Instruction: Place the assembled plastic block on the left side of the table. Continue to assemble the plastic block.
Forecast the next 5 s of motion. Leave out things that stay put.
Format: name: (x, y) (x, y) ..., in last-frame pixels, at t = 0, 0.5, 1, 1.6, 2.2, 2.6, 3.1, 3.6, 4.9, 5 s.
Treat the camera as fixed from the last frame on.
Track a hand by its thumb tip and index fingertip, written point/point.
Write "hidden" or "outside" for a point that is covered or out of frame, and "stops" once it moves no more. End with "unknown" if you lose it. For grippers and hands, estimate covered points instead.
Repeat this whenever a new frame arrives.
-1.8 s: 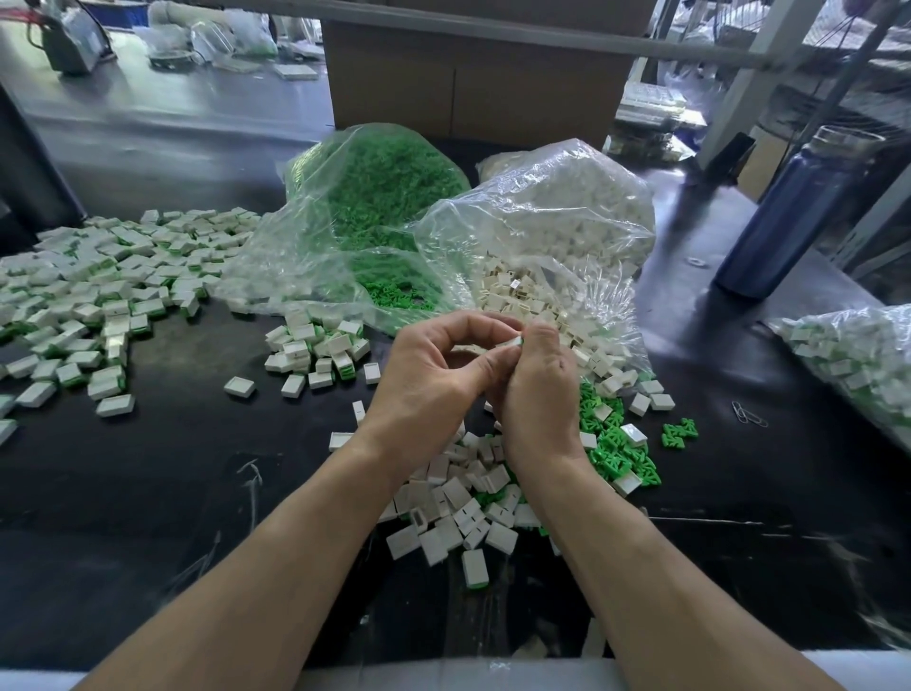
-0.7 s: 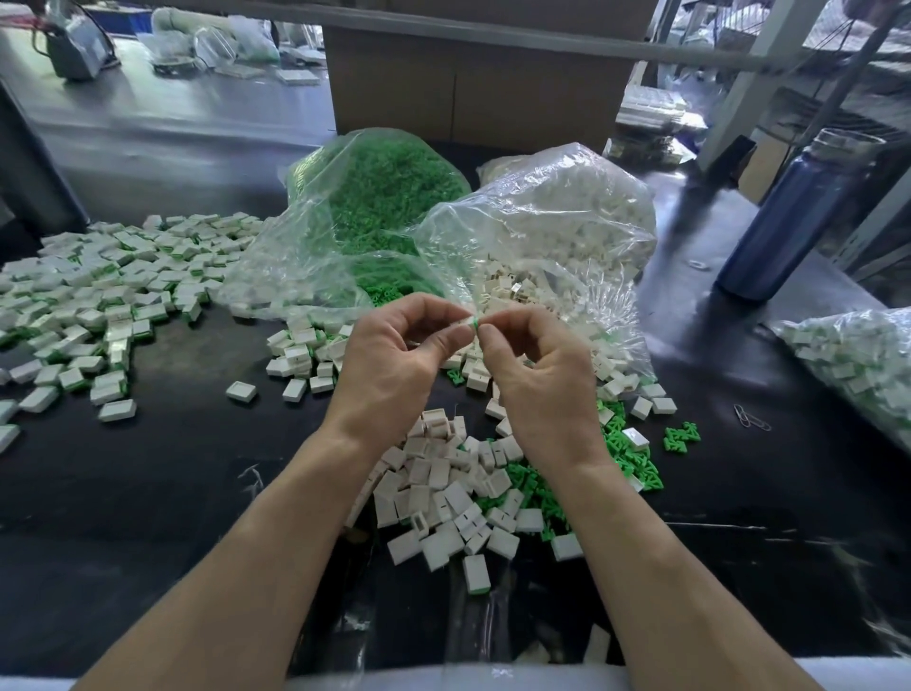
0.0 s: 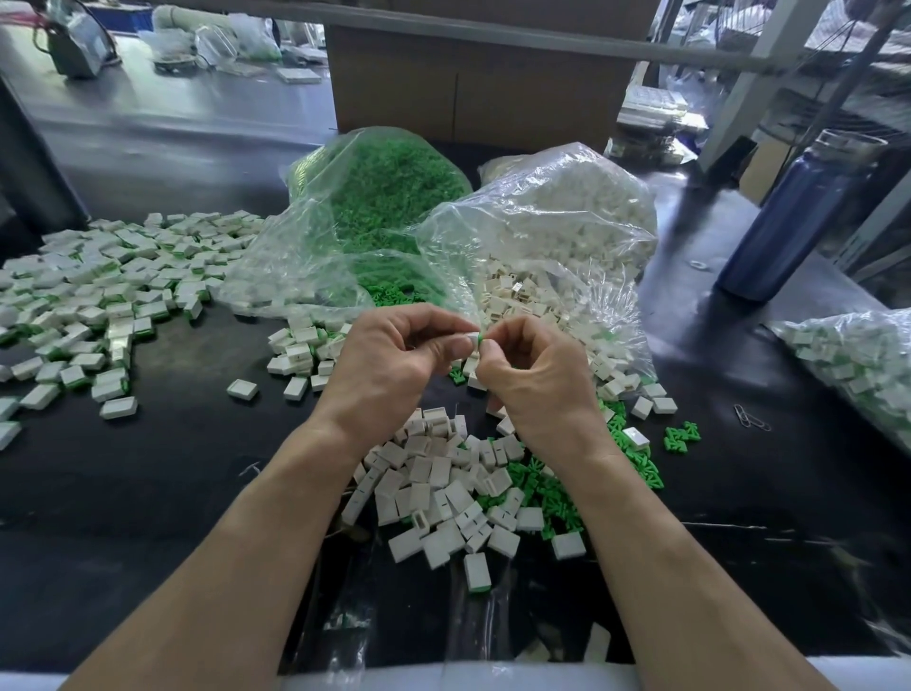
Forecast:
white plastic block shell: (436, 416) (436, 416) (436, 416) (436, 416) (436, 416) (436, 416) (436, 416) (436, 416) (437, 415) (444, 366)
left hand: (466, 344)/(478, 336) (455, 336)/(466, 326) (462, 336)/(472, 328) (457, 347)/(471, 340) (454, 343)/(466, 342) (453, 343)/(466, 340) (378, 324)/(380, 321) (329, 321)/(323, 318) (419, 355)/(417, 368) (434, 354)/(440, 363)
right hand: (477, 347)/(480, 354) (464, 350)/(476, 331) (461, 347)/(478, 337) (464, 360)/(481, 350) (455, 362)/(481, 346) (460, 362)/(477, 348) (476, 354)/(477, 358) (467, 363)/(473, 374) (436, 396)/(439, 400) (452, 367)/(452, 369)

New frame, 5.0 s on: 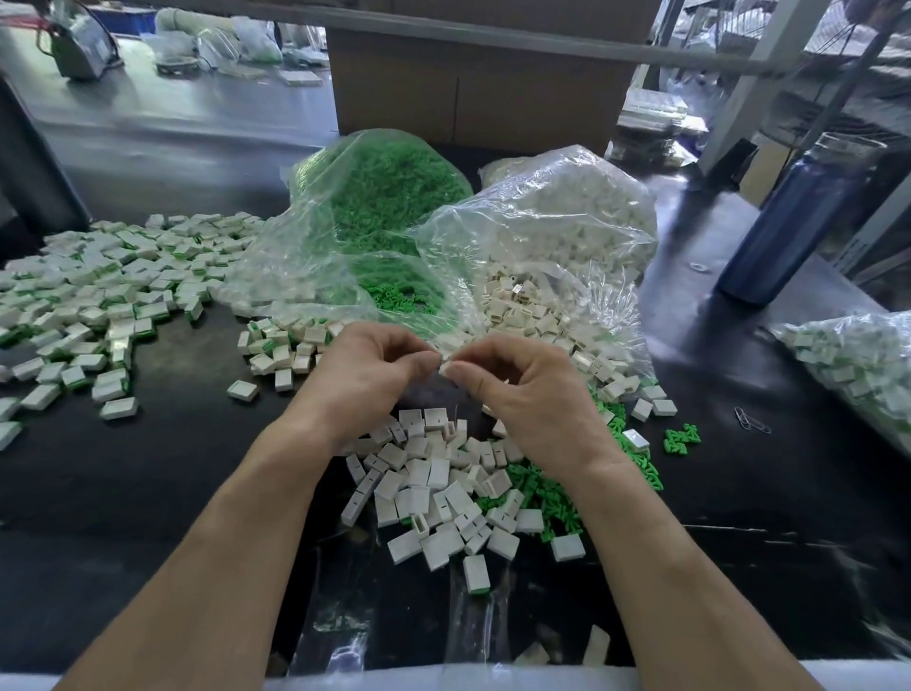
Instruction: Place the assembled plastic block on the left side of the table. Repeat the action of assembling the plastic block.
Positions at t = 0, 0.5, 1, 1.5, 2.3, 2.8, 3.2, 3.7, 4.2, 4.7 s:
white plastic block shell: (444, 368) (460, 352) (430, 344) (438, 353) (442, 354) (454, 359) (455, 359) (460, 352) (466, 352) (465, 362)
left hand: (434, 356)/(440, 365) (467, 354)/(466, 347) (436, 352)/(457, 329) (441, 351)/(442, 343) (444, 355)/(453, 347) (449, 362)/(452, 351) (453, 362)/(456, 350) (459, 362)/(459, 349) (465, 359)/(463, 346) (463, 368)/(463, 355)
right hand: (452, 369)/(451, 370) (465, 365)/(468, 347) (501, 369)/(500, 375) (562, 377)/(555, 387) (498, 395)/(491, 392) (497, 398)/(506, 407) (491, 395)/(504, 406) (488, 355)/(481, 346) (481, 346)/(484, 333) (478, 364)/(472, 356)

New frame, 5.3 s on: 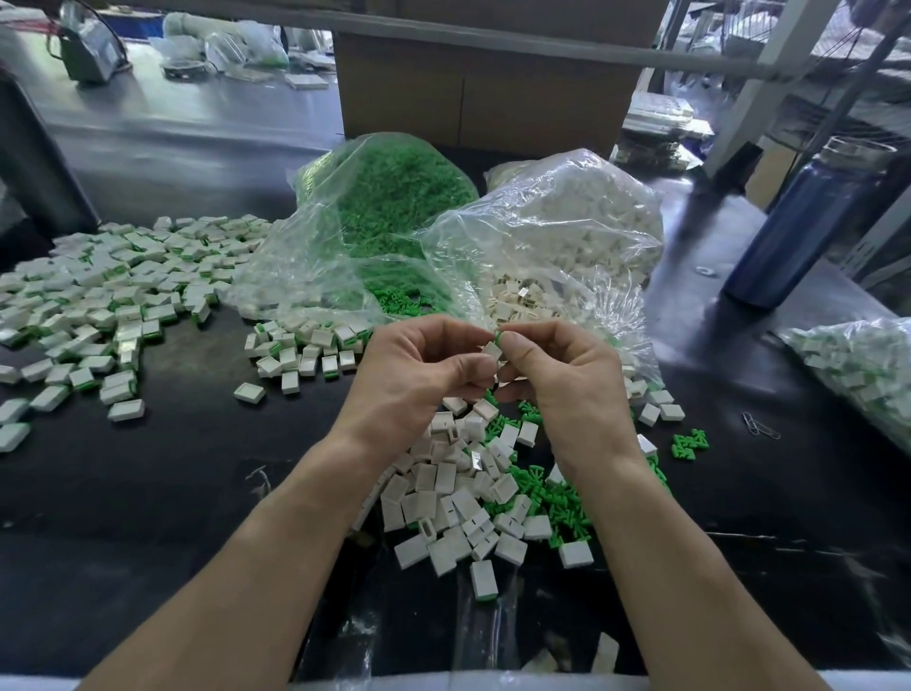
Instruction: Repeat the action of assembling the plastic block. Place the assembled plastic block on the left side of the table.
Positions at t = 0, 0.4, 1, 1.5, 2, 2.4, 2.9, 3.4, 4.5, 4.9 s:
white plastic block shell: (490, 352) (495, 365) (486, 346) (491, 349) (511, 358) (512, 358) (484, 335) (475, 344) hidden hidden
small green plastic insert: (497, 339) (501, 352) (502, 348) (503, 345) (523, 356) (522, 354) (497, 330) (480, 340) hidden hidden
left hand: (490, 363)/(487, 344) (487, 376)/(492, 349) (490, 357)/(489, 339) (499, 355)/(496, 344) (520, 368)/(517, 361) (520, 368)/(516, 361) (491, 341)/(488, 336) (473, 346)/(476, 338) (426, 363)/(433, 358) (453, 376)/(443, 378)
right hand: (505, 334)/(502, 336) (501, 355)/(501, 354) (497, 340)/(497, 342) (529, 308)/(479, 368) (522, 317)/(465, 345) (529, 320)/(469, 328) (537, 305)/(487, 349) (486, 335)/(479, 346) (462, 380)/(468, 377) (480, 373)/(474, 373)

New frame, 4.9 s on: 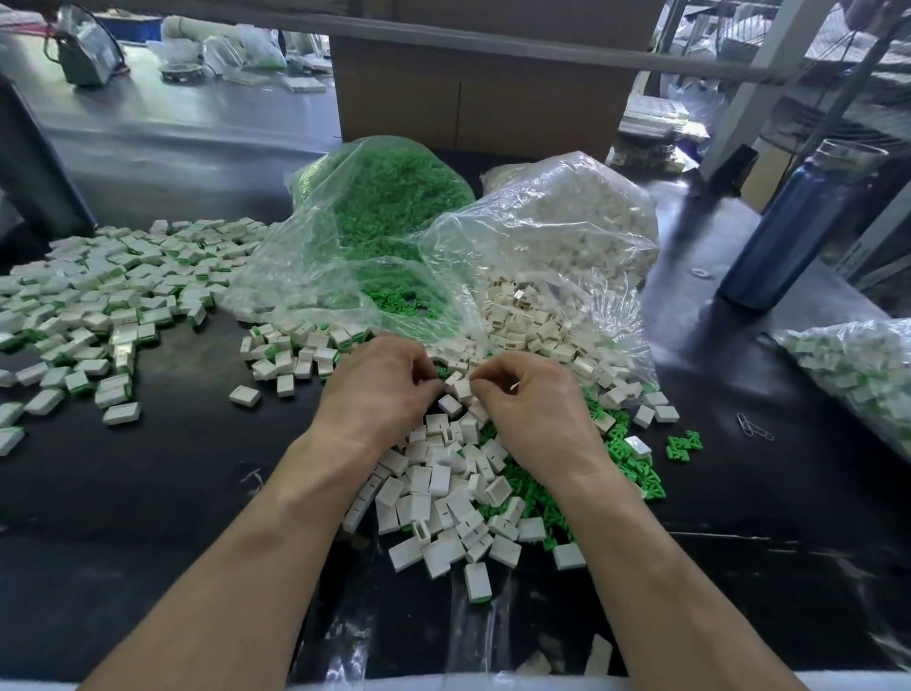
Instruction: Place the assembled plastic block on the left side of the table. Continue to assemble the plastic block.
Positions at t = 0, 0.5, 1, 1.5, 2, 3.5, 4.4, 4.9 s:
white plastic block shell: hidden hidden hidden (472, 352) (477, 353) (492, 359) (510, 361) (509, 357)
small green plastic insert: hidden (471, 354) (491, 350) (486, 349) (483, 346) (504, 355) (519, 360) (513, 357)
left hand: (449, 378)/(438, 380) (465, 339)/(461, 364) (456, 385)/(479, 378) (469, 352)/(474, 350) (474, 356)/(479, 351) (493, 355)/(494, 357) (506, 370)/(508, 368) (507, 367)/(512, 363)
right hand: (475, 375)/(469, 375) (457, 365)/(457, 346) (501, 341)/(500, 338) (494, 347)/(493, 336) (488, 346)/(488, 338) (519, 308)/(464, 392) (519, 330)/(465, 357) (519, 331)/(462, 334)

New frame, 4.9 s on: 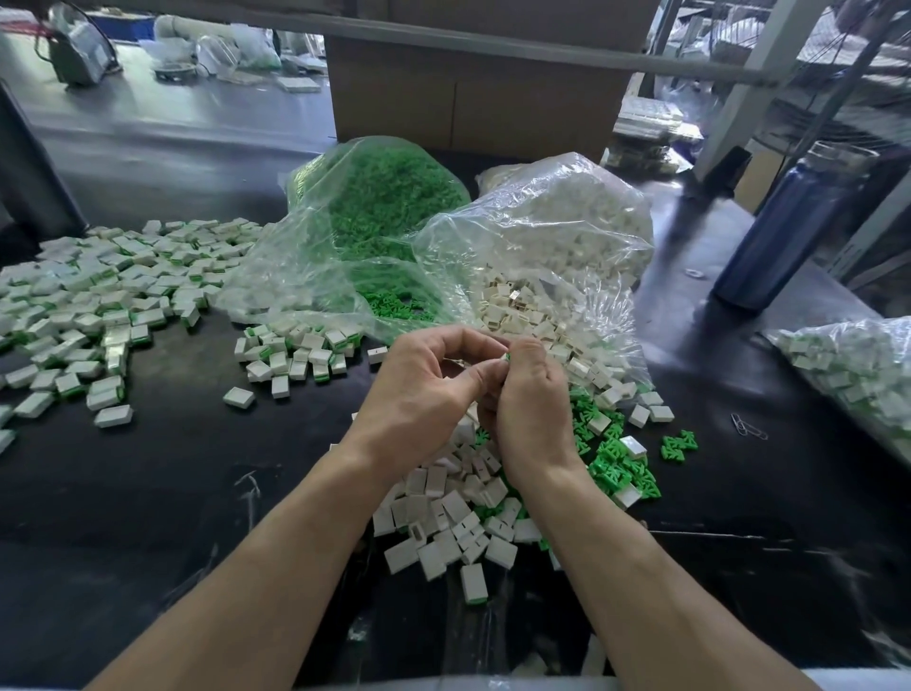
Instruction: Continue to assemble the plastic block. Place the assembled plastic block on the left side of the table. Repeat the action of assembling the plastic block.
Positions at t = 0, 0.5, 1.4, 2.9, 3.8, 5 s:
left hand: (502, 368)/(508, 364) (499, 365)/(506, 361) (498, 364)/(499, 360) (461, 372)/(449, 377) (463, 361)/(469, 336) (468, 348)/(467, 326)
right hand: (515, 332)/(457, 335) (515, 332)/(457, 327) (527, 322)/(466, 363) (485, 364)/(494, 398) (488, 343)/(492, 347) (491, 333)/(492, 321)

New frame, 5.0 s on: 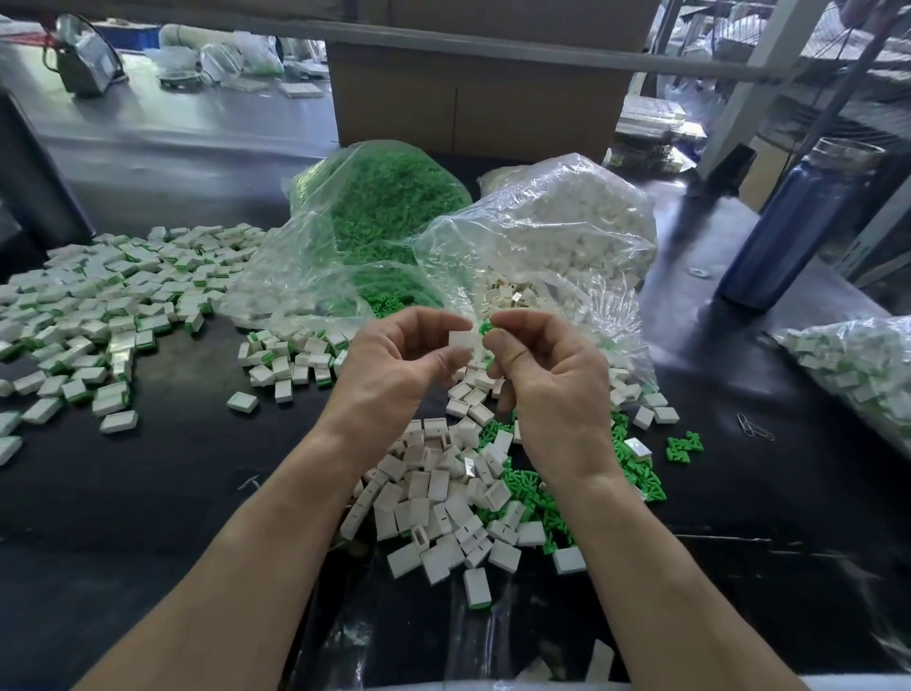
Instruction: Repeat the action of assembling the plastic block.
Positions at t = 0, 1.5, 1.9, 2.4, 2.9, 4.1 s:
white plastic block shell: (463, 341) (463, 356) (460, 361) (463, 352) (467, 353) (507, 359)
small green plastic insert: (485, 328) (473, 352) (468, 359) (470, 349) (476, 350) (512, 356)
left hand: (469, 351)/(469, 329) (467, 366)/(473, 350) (458, 373)/(467, 355) (466, 360)/(469, 345) (469, 360)/(473, 353) (510, 368)/(510, 368)
right hand: (493, 335)/(494, 323) (482, 351)/(473, 336) (476, 359)/(467, 348) (480, 349)/(480, 342) (495, 337)/(481, 350) (522, 326)/(459, 335)

